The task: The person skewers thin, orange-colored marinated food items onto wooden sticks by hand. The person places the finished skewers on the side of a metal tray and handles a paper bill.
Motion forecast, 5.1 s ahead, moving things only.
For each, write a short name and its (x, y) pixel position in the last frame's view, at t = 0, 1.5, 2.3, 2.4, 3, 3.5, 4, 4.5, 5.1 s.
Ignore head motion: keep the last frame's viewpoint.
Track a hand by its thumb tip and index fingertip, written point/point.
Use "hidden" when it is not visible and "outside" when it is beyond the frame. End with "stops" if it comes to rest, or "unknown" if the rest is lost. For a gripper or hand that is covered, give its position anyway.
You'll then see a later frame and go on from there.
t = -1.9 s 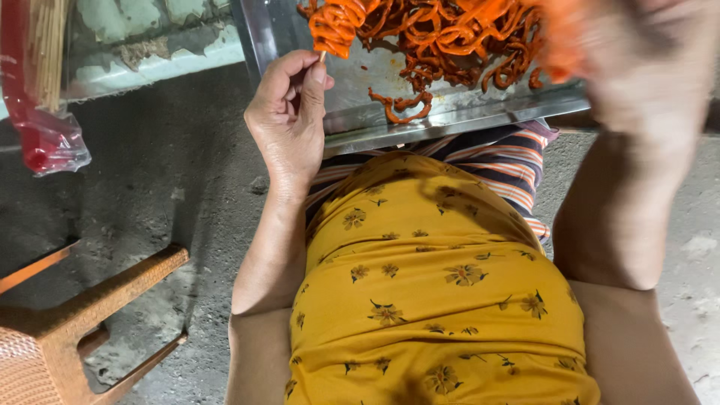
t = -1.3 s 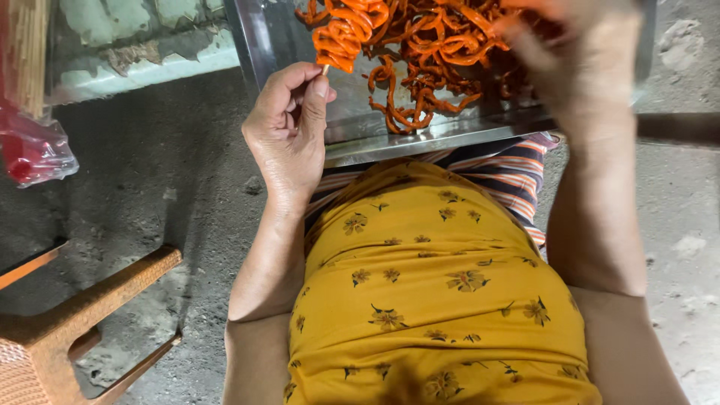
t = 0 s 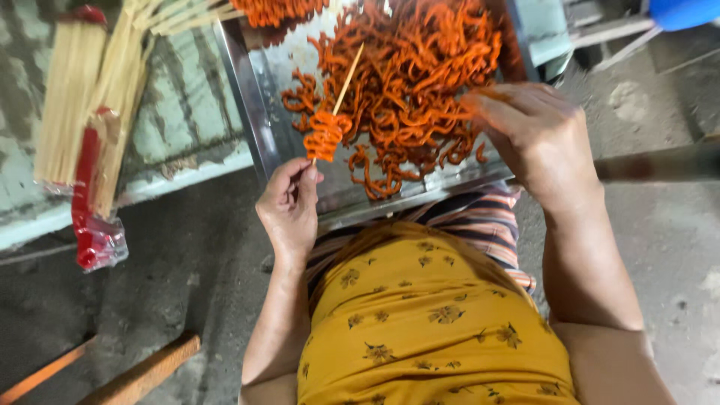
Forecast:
wooden skewer with orange food: (333, 117) (383, 148) (390, 154) (389, 152) (386, 154) (388, 153) (372, 152) (386, 158) (384, 156)
long orange marinated strand: (478, 99) (452, 113) (447, 111) (445, 111) (439, 112) (427, 125) (444, 118) (436, 114) (434, 118)
left hand: (312, 171)/(308, 162) (342, 192)/(336, 184) (348, 197)/(344, 187) (347, 196)/(343, 188) (345, 199)/(341, 190) (344, 200)/(340, 193) (329, 198)/(325, 188) (341, 199)/(338, 193) (336, 201)/(332, 191)
right hand: (474, 121)/(471, 101) (458, 115)/(454, 103) (465, 102)/(463, 94) (465, 103)/(461, 93) (463, 101)/(459, 88) (442, 114)/(442, 98) (468, 119)/(474, 112) (462, 104)/(463, 91) (459, 110)/(459, 99)

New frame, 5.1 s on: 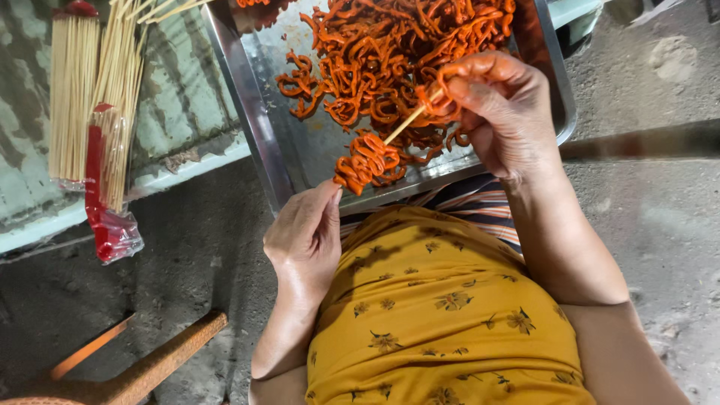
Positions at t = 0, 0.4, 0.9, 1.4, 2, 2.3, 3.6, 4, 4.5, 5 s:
wooden skewer with orange food: (385, 143) (384, 145) (380, 146) (385, 145) (376, 145) (382, 147) (385, 149) (383, 149) (384, 142) (359, 131)
long orange marinated strand: (439, 97) (439, 99) (435, 113) (427, 114) (434, 102) (434, 107) (432, 109) (428, 108) (429, 103) (404, 92)
left hand: (337, 193)/(332, 184) (333, 192)/(329, 182) (327, 188)/(323, 178) (339, 192)/(332, 182) (332, 191)/(328, 181) (337, 192)/(333, 182) (336, 193)/(331, 184) (340, 199)/(334, 187) (338, 188)/(332, 179) (319, 188)/(311, 176)
right hand: (466, 87)/(466, 74) (474, 78)/(457, 78) (459, 95)/(447, 98) (442, 121)/(432, 98) (478, 83)/(483, 80) (471, 84)/(465, 74) (462, 98)/(461, 81) (450, 102)/(456, 82) (461, 112)/(456, 60) (468, 90)/(473, 74)

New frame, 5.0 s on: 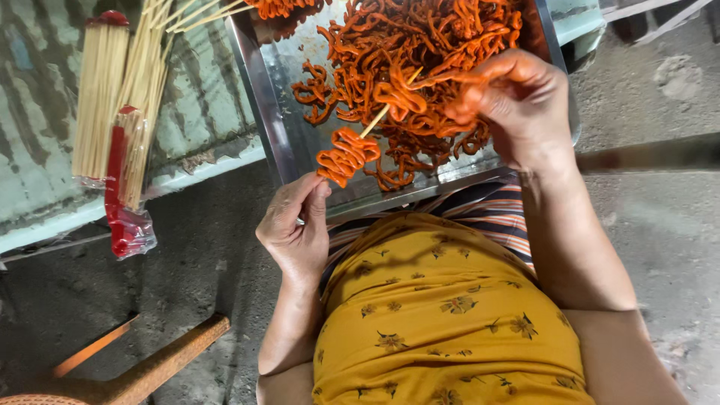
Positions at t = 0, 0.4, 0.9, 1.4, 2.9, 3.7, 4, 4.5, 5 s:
wooden skewer with orange food: (366, 132) (384, 143) (387, 141) (391, 143) (396, 142) (377, 141) (384, 147) stops
long orange marinated strand: (411, 94) (431, 106) (434, 105) (432, 110) (435, 114) (417, 110) (430, 115) stops
left hand: (325, 185)/(318, 174) (334, 187)/(330, 178) (339, 186)/(334, 179) (339, 192)/(337, 183) (334, 192)/(335, 185) (334, 191)/(329, 180) (338, 194)/(334, 185) (338, 194)/(334, 185) (338, 199)/(333, 192)
right hand: (472, 94)/(477, 78) (478, 70)/(477, 59) (468, 84)/(467, 68) (461, 91)/(464, 75) (458, 101)/(453, 99) (453, 136)/(454, 116) (497, 100)/(500, 89) (472, 95)/(468, 82) (464, 104)/(470, 86)

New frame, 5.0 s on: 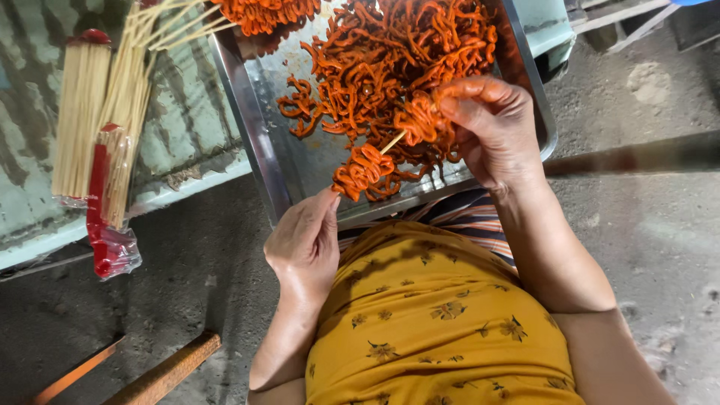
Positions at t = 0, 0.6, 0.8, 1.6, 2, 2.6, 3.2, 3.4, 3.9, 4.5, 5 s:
long orange marinated strand: (421, 119) (425, 120) (425, 120) (419, 125) (424, 126) (421, 135) stops
right hand: (455, 105)/(460, 88) (460, 94)/(449, 89) (459, 94)/(447, 89) (433, 114)/(433, 84) (451, 108)/(435, 99) (432, 129)/(428, 119) (474, 101)/(477, 94) (469, 98)/(462, 91) (463, 106)/(459, 98) (466, 103)/(460, 93) (458, 110)/(460, 98)

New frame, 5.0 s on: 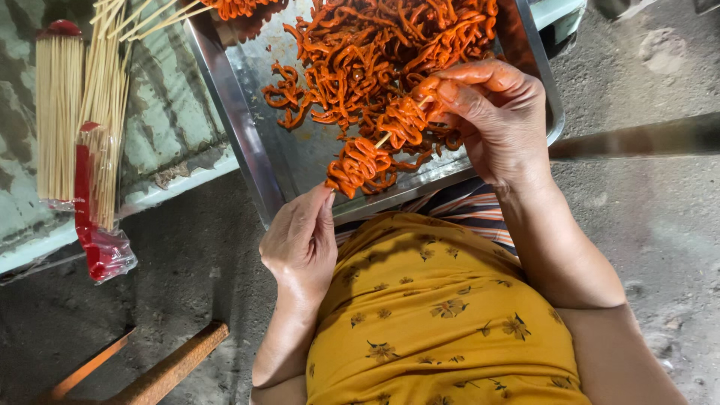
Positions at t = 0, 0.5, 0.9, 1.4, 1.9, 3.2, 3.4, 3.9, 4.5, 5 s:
wooden skewer with orange food: (382, 139) (383, 136) (382, 139) (386, 140) (384, 140) (388, 133) (384, 134) (386, 130) (396, 113) (400, 111)
long orange marinated strand: (409, 116) (408, 112) (406, 115) (412, 116) (410, 114) (414, 108) (408, 109) (396, 121) (409, 100) (414, 95)
left hand: (331, 197)/(325, 187) (333, 196)/(326, 187) (334, 196)/(326, 187) (337, 196)/(329, 188) (337, 201)/(329, 190) (341, 195)/(331, 186) (336, 193)/(328, 184) (338, 194)/(331, 184) (346, 174)/(337, 167) (353, 178)/(349, 167)
right hand: (452, 89)/(455, 75) (454, 98)/(443, 76) (451, 91)/(442, 76) (456, 87)/(453, 72) (448, 92)/(454, 73) (400, 129)/(393, 98) (441, 87)/(415, 76) (417, 104)/(407, 101) (376, 150)/(376, 119) (370, 157)/(371, 119)

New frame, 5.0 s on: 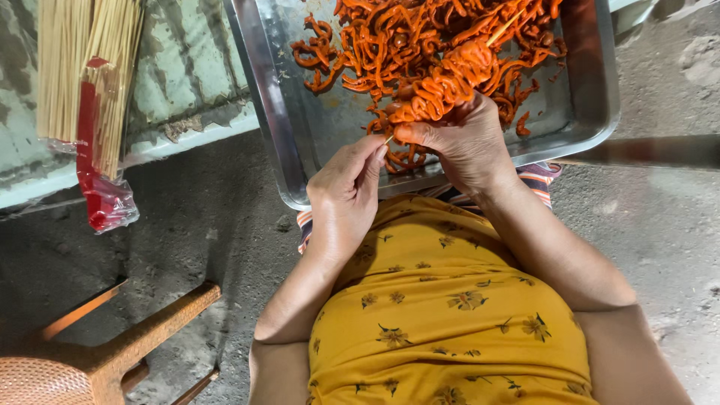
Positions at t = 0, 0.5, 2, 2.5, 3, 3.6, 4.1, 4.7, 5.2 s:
wooden skewer with orange food: (446, 85) (435, 91) (432, 99) (433, 104) (431, 105) (335, 70) (339, 71) (341, 58) (344, 56)
long orange marinated strand: (464, 70) (454, 75) (448, 88) (450, 89) (448, 90) hidden hidden hidden hidden
orange marinated strand: hidden hidden hidden hidden hidden hidden (415, 154) (496, 91) (586, 61)
left hand: (384, 152)/(382, 138) (378, 152)/(375, 136) (372, 155)/(369, 142) (372, 157)/(371, 144) (373, 159)/(371, 146) (318, 129)/(315, 118) (322, 128)/(320, 116) (319, 129)/(317, 121) (320, 128)/(319, 122)
right hand: (405, 130)/(411, 91) (440, 102)/(439, 82) (468, 91)/(462, 63) (449, 99)/(459, 77) (443, 109)/(457, 74) (603, 81)/(625, 49) (413, 157)/(412, 145) (522, 71)/(509, 64) (586, 58)/(582, 49)

